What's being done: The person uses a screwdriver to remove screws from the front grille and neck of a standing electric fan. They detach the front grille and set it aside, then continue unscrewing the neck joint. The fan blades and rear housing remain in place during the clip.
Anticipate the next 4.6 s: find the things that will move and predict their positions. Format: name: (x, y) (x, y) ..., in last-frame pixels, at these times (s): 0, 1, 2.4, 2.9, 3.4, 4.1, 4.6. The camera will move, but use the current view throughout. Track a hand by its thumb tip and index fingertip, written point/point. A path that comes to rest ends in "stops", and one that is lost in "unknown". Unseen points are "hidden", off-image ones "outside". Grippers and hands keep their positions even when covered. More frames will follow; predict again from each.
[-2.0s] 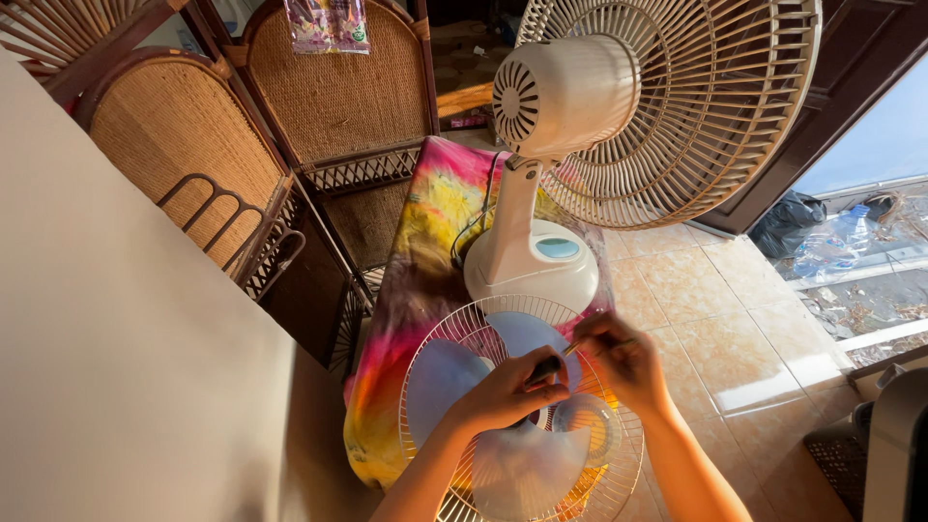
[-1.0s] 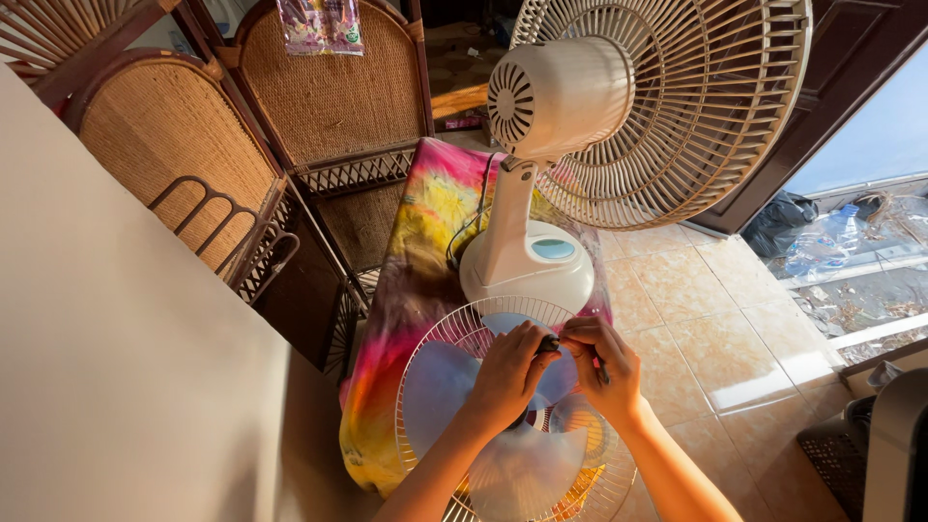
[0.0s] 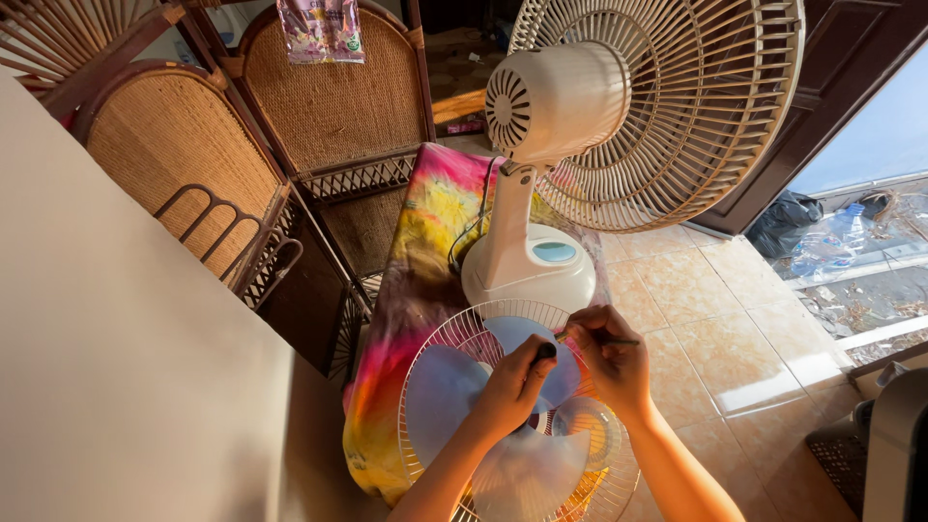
black screwdriver handle: (542, 354) (542, 357) (552, 370) (550, 368) (552, 371) (542, 363) (547, 360)
metal screwdriver shaft: (609, 345) (596, 377) (622, 396) (614, 391) (637, 380) (628, 356) (632, 365)
left hand: (551, 357)/(547, 356) (557, 366)/(546, 354) (570, 380)/(557, 368) (568, 380)/(556, 366) (569, 381)/(552, 361) (560, 368)/(557, 350) (560, 369)/(554, 360)
right hand: (574, 330)/(573, 328) (568, 351)/(567, 347) (584, 361)/(584, 358) (578, 360)/(579, 354) (591, 363)/(586, 358) (590, 343)/(589, 348) (584, 350)/(584, 345)

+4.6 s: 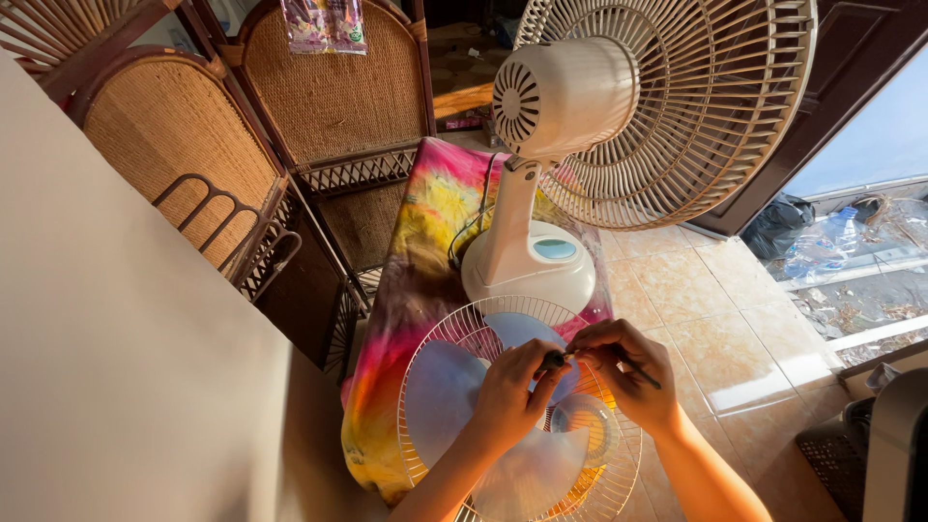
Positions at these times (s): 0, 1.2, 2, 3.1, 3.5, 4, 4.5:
metal screwdriver shaft: (637, 368) (614, 347) (622, 364) (619, 363) (622, 364) (640, 334) (653, 357)
right hand: (588, 352)/(588, 347) (568, 350)/(572, 345) (573, 349)/(574, 345) (573, 355)/(574, 356) (567, 351)/(567, 348) (652, 315)/(627, 333) (681, 339)/(669, 355)

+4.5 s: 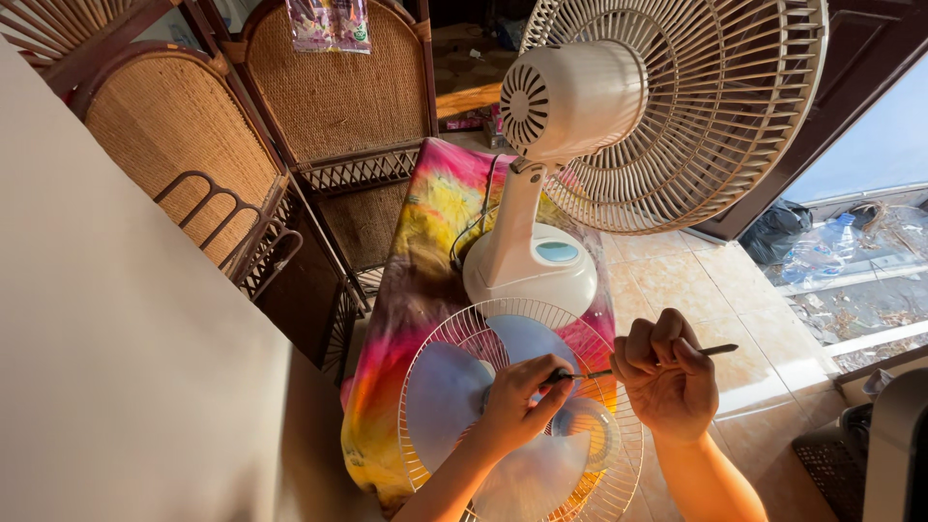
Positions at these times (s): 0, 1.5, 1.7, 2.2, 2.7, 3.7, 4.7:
metal screwdriver shaft: (655, 361) (624, 367) (628, 367) (595, 343) (613, 333) (607, 363) (594, 355)
right hand: (684, 342)/(671, 359) (632, 349)/(628, 370) (629, 350)/(626, 370) (612, 341)/(588, 340) (639, 313)/(629, 313) (611, 356)/(607, 353) (778, 331)/(704, 230)

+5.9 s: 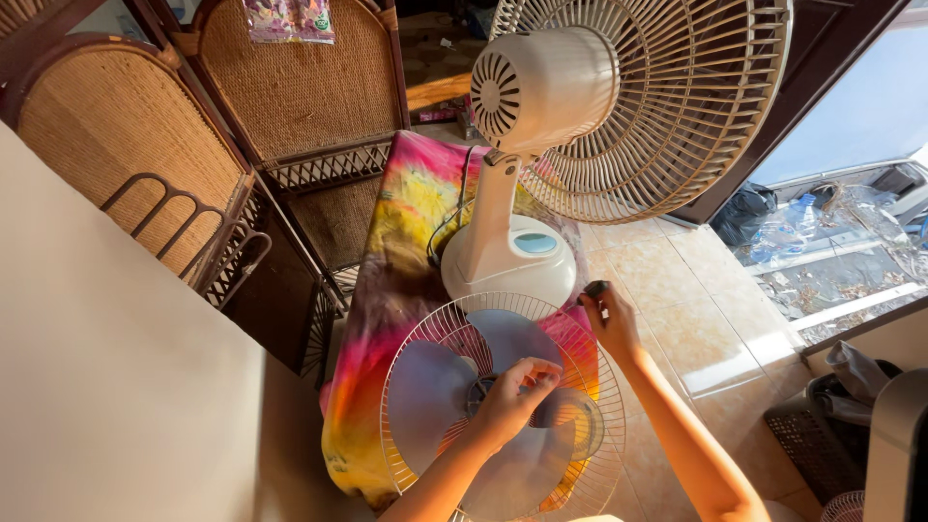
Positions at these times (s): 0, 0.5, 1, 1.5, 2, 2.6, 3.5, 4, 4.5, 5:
black screwdriver handle: (596, 293) (625, 283) (542, 359) (529, 386) (531, 378) (549, 372) (513, 417) (474, 392) (484, 372) (491, 352)
metal screwdriver shaft: (535, 307) (569, 294) (489, 347) (492, 364) (493, 348) (522, 322) (545, 415) (545, 385) (574, 352) (540, 331)
left hand: (556, 382)/(560, 375) (535, 360)/(536, 349) (440, 310)/(458, 333) (443, 305)/(460, 352) (440, 303)/(479, 317) (526, 340)/(544, 330) (529, 423)/(507, 420) (500, 402)/(478, 398) (510, 383)/(493, 366) (510, 362)/(492, 350)
right hand: (591, 291)/(596, 287) (606, 288)/(599, 284) (533, 371)/(534, 350) (522, 389)/(525, 392) (521, 379)/(526, 370) (528, 367)/(539, 357) (546, 425)/(547, 416) (587, 392)/(581, 378) (564, 363)/(553, 343) (548, 318)/(530, 321)

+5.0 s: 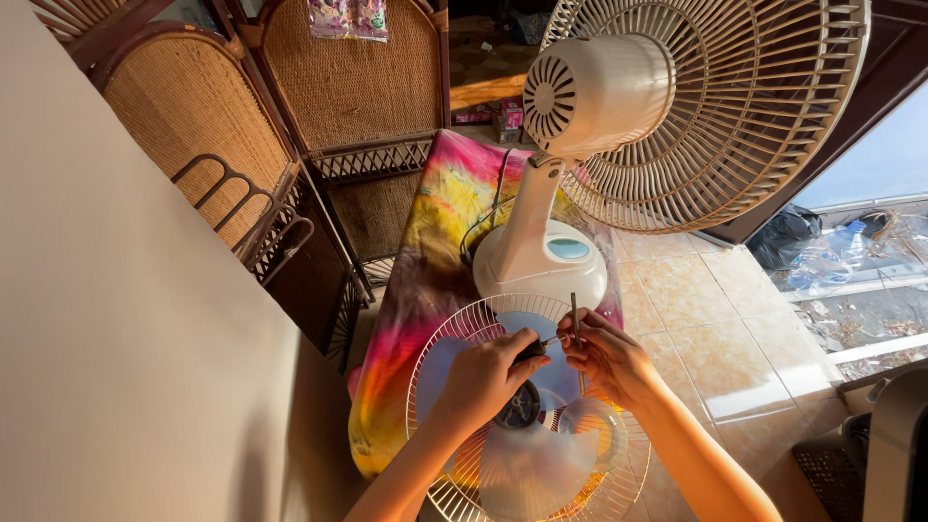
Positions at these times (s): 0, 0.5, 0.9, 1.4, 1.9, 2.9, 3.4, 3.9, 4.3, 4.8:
black screwdriver handle: (529, 351) (531, 364) (532, 367) (541, 367) (537, 367) (517, 336) (539, 299) (511, 243) (518, 186) (556, 262)
metal screwdriver shaft: (577, 336) (597, 357) (593, 367) (600, 366) (597, 369) (622, 314) (593, 330) (597, 266) (596, 204) (611, 249)
left hand: (548, 362)/(530, 349) (549, 377)/(539, 361) (554, 374)/(548, 365) (562, 371)/(564, 361) (563, 371)/(561, 361) (513, 313)/(530, 339) (569, 303)/(568, 297) (540, 235)/(526, 248) (551, 177)/(531, 177) (575, 256)/(562, 257)
right hand: (586, 325)/(568, 326) (570, 356)/(568, 350) (565, 355)/(567, 354) (571, 353)/(572, 353) (572, 356)/(573, 354) (628, 302)/(615, 293) (588, 329)/(587, 329) (609, 276)/(588, 282) (607, 223)/(601, 224) (615, 247)/(604, 251)

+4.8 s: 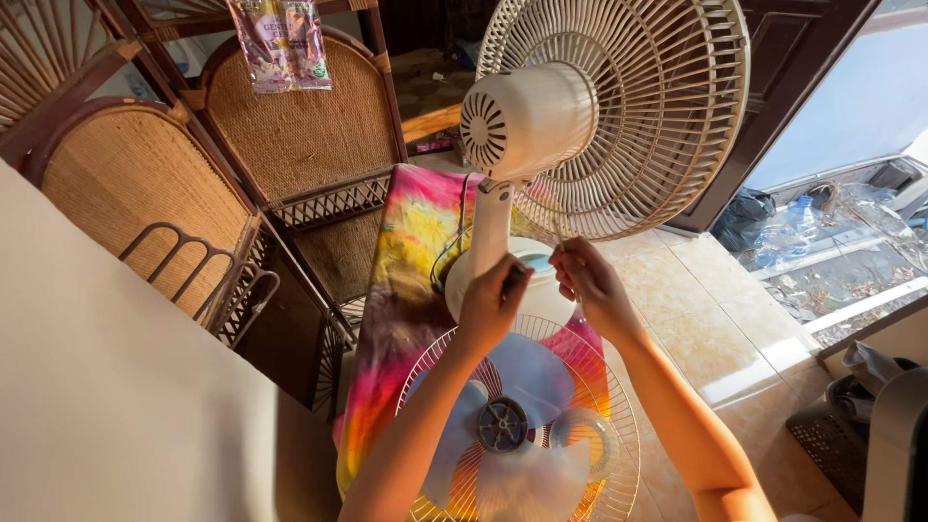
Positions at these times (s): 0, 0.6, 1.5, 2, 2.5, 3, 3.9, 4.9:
black screwdriver handle: (512, 281) (522, 340) (522, 315) (634, 300) (608, 298) (575, 292) (566, 287) (549, 360)
metal screwdriver shaft: (563, 261) (611, 296) (505, 301) hidden hidden hidden hidden hidden
left hand: (529, 273)/(517, 276) (547, 338)/(528, 348) (519, 316)/(525, 288) (516, 347)/(490, 308) (499, 354)/(468, 318) (498, 355)/(468, 317) (501, 357)/(468, 315) (526, 346)/(515, 358)
right hand: (565, 259)/(557, 264) (614, 300)/(598, 294) (544, 327)/(534, 307) (635, 303)/(638, 297) (607, 297)/(608, 291) (573, 299)/(573, 288) (565, 292)/(565, 285) (551, 359)/(534, 367)

